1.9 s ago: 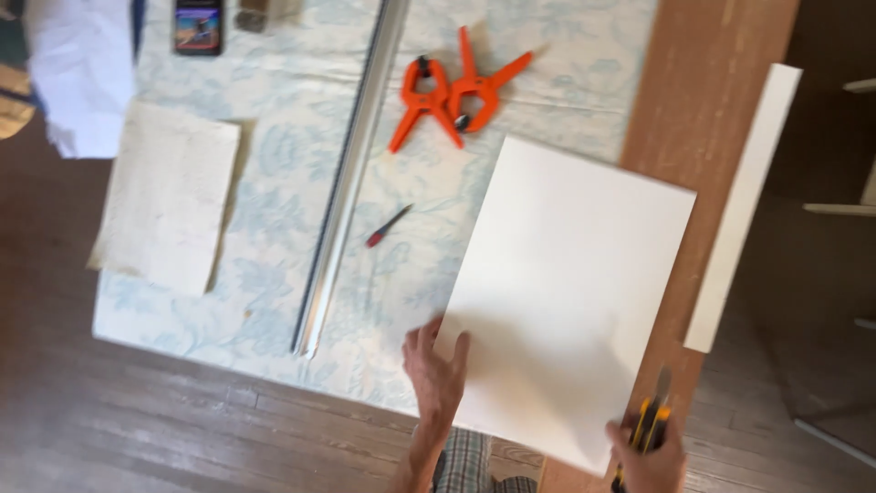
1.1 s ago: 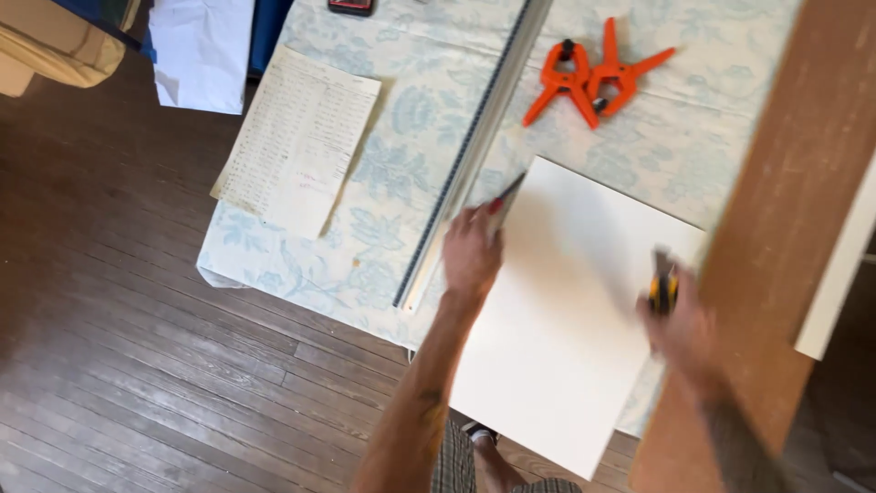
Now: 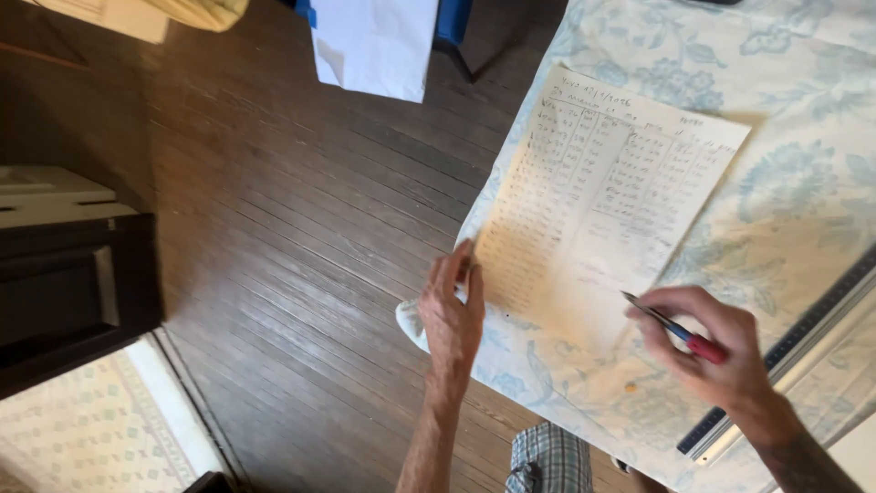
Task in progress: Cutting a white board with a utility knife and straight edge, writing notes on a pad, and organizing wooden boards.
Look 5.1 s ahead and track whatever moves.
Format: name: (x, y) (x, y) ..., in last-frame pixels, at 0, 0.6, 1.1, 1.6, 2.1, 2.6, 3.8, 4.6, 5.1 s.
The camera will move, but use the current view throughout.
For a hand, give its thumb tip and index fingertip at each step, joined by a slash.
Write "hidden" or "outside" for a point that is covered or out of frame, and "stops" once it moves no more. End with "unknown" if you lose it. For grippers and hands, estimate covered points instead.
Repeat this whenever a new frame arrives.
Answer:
red and blue pen: (676, 329) (559, 212) (540, 211) (540, 211) (663, 206) outside outside outside outside
left hand: (473, 269)/(467, 246) (521, 271)/(524, 241) (520, 267)/(515, 240) (520, 269)/(513, 242) (525, 273)/(516, 244) (868, 466)/outside outside stops
right hand: (636, 325)/(637, 306) (535, 224)/(529, 211) (524, 215)/(516, 214) (524, 213)/(520, 214) (625, 207)/(625, 198) outside outside outside outside

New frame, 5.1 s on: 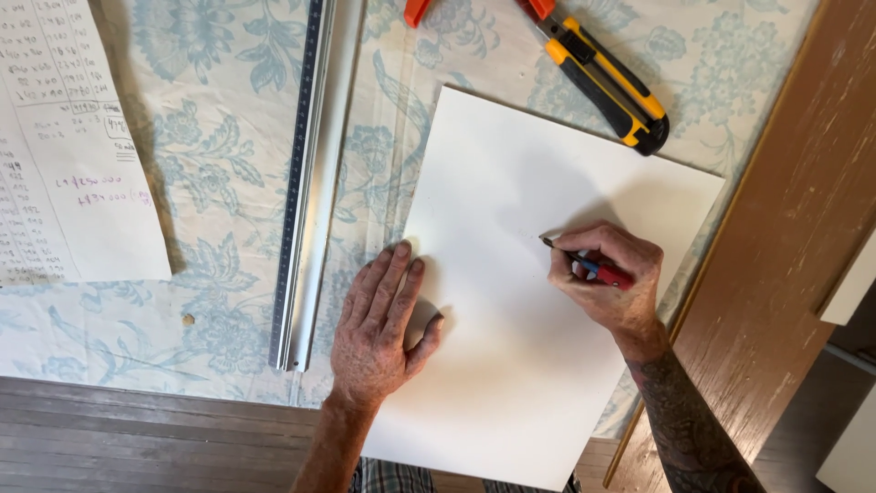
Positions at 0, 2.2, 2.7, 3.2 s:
white rectangular board: (527, 297) hidden hidden outside

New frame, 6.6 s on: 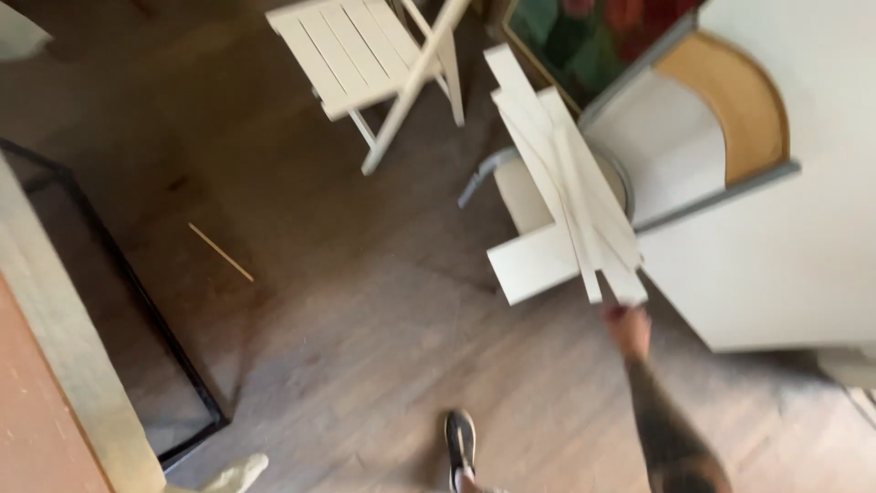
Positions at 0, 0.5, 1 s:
narrow white board strip: (591, 199) (447, 269) hidden
right hand: (601, 318)/(614, 311) outside outside

